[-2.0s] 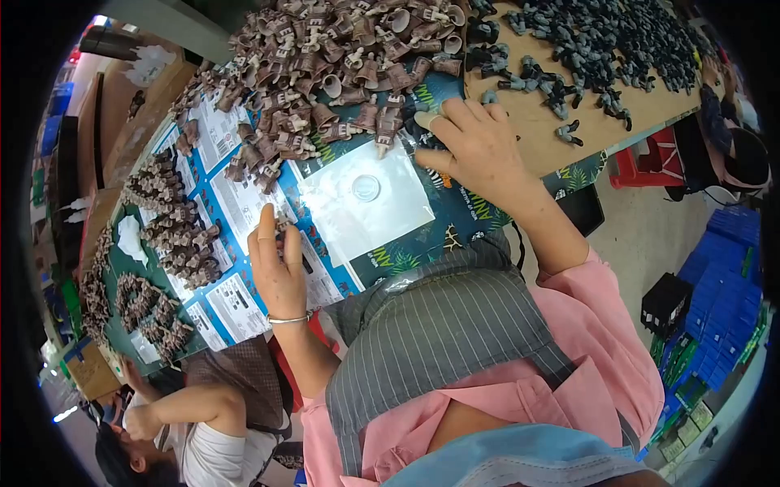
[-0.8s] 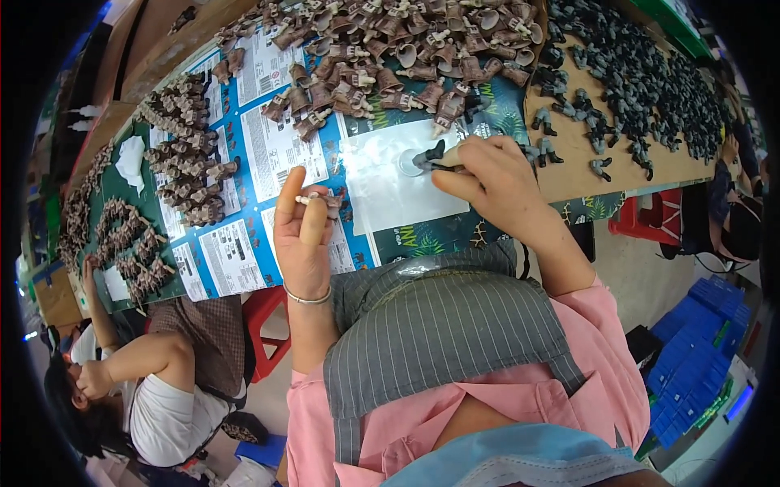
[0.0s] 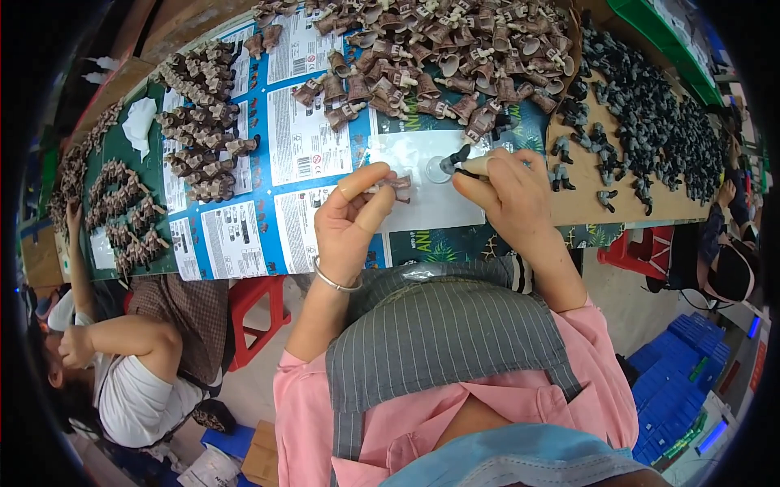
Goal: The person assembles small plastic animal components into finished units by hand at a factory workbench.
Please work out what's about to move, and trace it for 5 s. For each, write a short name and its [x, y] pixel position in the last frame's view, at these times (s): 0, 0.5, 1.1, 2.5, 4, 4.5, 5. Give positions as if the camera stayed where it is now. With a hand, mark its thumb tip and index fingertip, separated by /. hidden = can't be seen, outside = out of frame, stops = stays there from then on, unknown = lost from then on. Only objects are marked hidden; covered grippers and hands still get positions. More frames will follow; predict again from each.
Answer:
brown figure torso: [395, 186] [410, 185] [356, 194] [280, 194] hidden hidden hidden
grey and black figure legs: [456, 162] [450, 174] [378, 191] [287, 193] hidden hidden hidden
left hand: [388, 194]/[382, 165] [390, 181]/[395, 158] [360, 198]/[346, 166] [295, 194]/[265, 171] [326, 98]/[332, 68] [323, 81]/[316, 58] [297, 108]/[293, 77]
right hand: [462, 181]/[469, 174] [452, 197]/[468, 186] [382, 212]/[405, 209] [507, 157]/[512, 139] [558, 154]/[561, 136] [537, 137]/[528, 115] [501, 177]/[483, 162]

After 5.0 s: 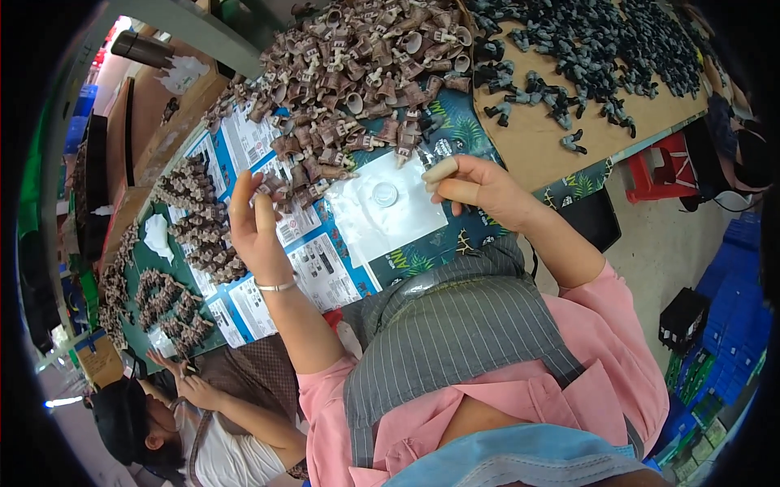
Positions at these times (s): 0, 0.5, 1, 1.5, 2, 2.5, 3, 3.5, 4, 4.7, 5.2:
brown figure torso: [273, 189] [333, 249] [323, 249] [316, 244] [327, 244] [329, 247] [325, 250] [334, 244] [353, 222] [322, 249] hidden
grey and black figure legs: hidden hidden [435, 167] [447, 185] [450, 179] [441, 177] [394, 189] [397, 183] [404, 183] [356, 230] hidden
left hand: [259, 195]/[246, 173] [328, 263]/[323, 240] [319, 260]/[316, 244] [303, 262]/[293, 237] [317, 257]/[307, 233] [323, 258]/[309, 233] [327, 255]/[313, 232] [343, 250]/[329, 226] [354, 228]/[348, 201] [340, 246]/[321, 222] [348, 227]/[324, 209]
right hand: [443, 177]/[425, 170] [464, 130]/[448, 110] [451, 185]/[441, 165] [464, 194]/[475, 180] [458, 197]/[460, 185] [449, 193]/[447, 182] [407, 204]/[414, 192] [412, 202]/[416, 187] [418, 200]/[415, 185] [364, 251]/[372, 239] [366, 241]/[365, 234]

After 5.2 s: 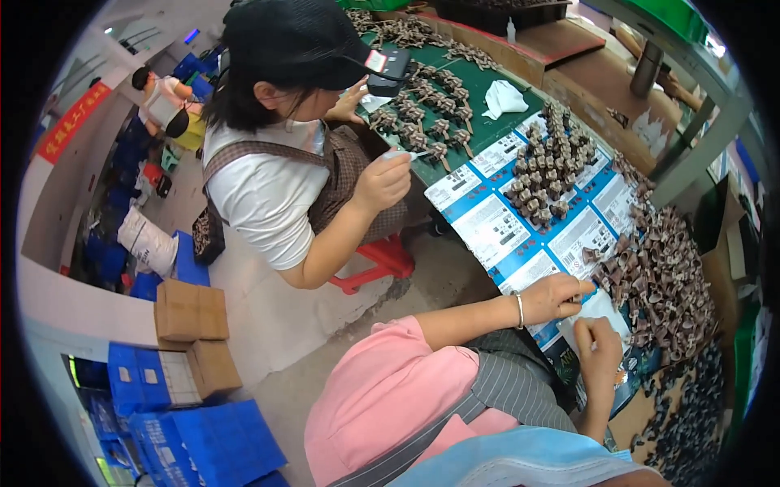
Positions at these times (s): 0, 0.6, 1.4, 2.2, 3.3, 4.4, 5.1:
brown figure torso: hidden hidden [533, 270] [529, 215] stops
brown figure torso: hidden hidden hidden hidden [590, 289] [597, 303] [618, 316]
left hand: [577, 308]/[592, 289] [576, 306]/[588, 291] [540, 282]/[542, 248] [507, 235]/[498, 194] [567, 277]/[577, 262] [574, 304]/[586, 282] [594, 310]/[603, 297]
right hand: [576, 328]/[580, 325] [576, 298]/[583, 300] [648, 374]/[655, 366] [640, 389]/[648, 382] [625, 376]/[630, 373] [601, 349]/[609, 351] [611, 354]/[620, 352]

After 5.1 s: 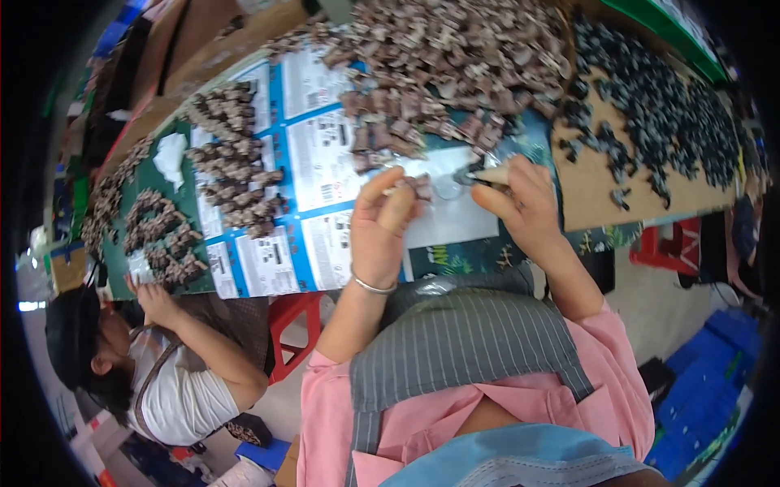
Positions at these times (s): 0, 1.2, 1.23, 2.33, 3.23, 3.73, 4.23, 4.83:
brown figure torso: [416, 187] [355, 219] [356, 221] [295, 246] [269, 231] stops
grey and black figure legs: [467, 174] [377, 209] [378, 211] [298, 256] hidden hidden hidden hidden
brown figure torso: hidden hidden hidden hidden [366, 166] [373, 199] [365, 216] [336, 217]
left hand: [404, 194]/[397, 170] [367, 221]/[352, 193] [373, 221]/[358, 193] [314, 241]/[277, 226] [360, 192]/[363, 170] [365, 212]/[362, 186] [367, 224]/[366, 195] [325, 220]/[317, 188]
right hand: [475, 198]/[483, 183] [400, 232]/[404, 230] [402, 233]/[407, 231] [548, 155]/[556, 139] [551, 185]/[556, 152] [525, 174]/[524, 156] [561, 149]/[563, 138] [518, 178]/[528, 170]

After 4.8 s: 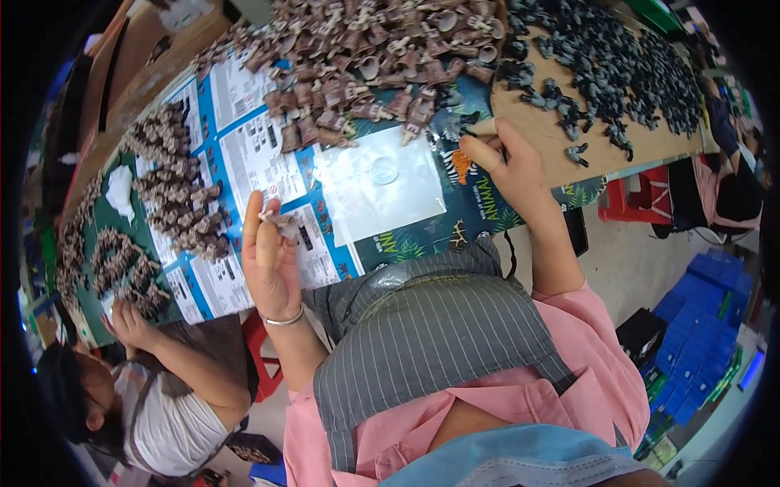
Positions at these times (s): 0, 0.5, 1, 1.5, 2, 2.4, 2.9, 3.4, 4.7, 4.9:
brown figure torso: [279, 220] [319, 216] [349, 194] [377, 193] [320, 209] hidden hidden hidden hidden hidden
grey and black figure legs: [464, 127] [391, 164] [403, 157] [394, 177] [342, 199] hidden hidden hidden hidden hidden
left hand: [268, 226]/[256, 194] [312, 222]/[301, 193] [345, 201]/[340, 176] [356, 190]/[358, 166] [332, 212]/[310, 184] [358, 218]/[342, 193] [360, 217]/[347, 191] [363, 212]/[345, 183] [282, 168]/[281, 136] [285, 195]/[282, 162]
right hand: [462, 149]/[472, 140] [401, 182]/[411, 174] [413, 178]/[422, 165] [407, 198]/[410, 179] [354, 227]/[360, 220] [354, 220]/[352, 207] [354, 221]/[339, 205] [346, 216]/[338, 201] [456, 135]/[458, 117] [606, 111]/[620, 101]

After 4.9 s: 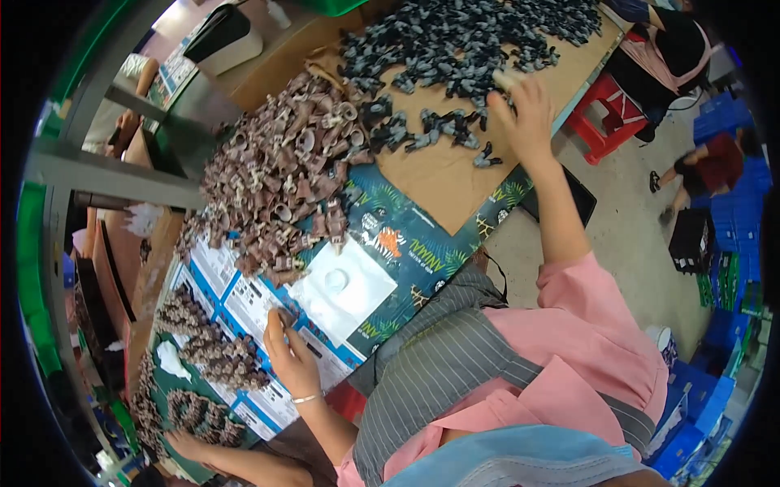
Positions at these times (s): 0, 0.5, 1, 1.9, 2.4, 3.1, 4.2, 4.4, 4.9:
brown figure torso: [288, 317] [272, 318] [288, 318] [302, 333] [304, 335] [308, 325] [335, 305] [322, 316] hidden
bunch of grey and black figure legs: [485, 85] [426, 125] [400, 161] stops
grey and black figure legs: hidden hidden hidden [385, 250] [389, 251] [341, 277] [342, 293] [328, 309] hidden
left hand: [287, 328]/[272, 307] [281, 313]/[256, 302] [299, 318]/[275, 300] [293, 343]/[279, 316] [295, 345]/[272, 323] [304, 340]/[290, 324] [327, 313]/[319, 294] [320, 324]/[305, 309] [336, 324]/[309, 312]
right hand: [487, 97]/[492, 77] [433, 134]/[436, 104] [429, 173]/[413, 155] [388, 241]/[391, 234] [404, 254]/[398, 233] [354, 283]/[355, 273] [359, 307]/[347, 294] [346, 323]/[343, 312] [336, 332]/[327, 322]

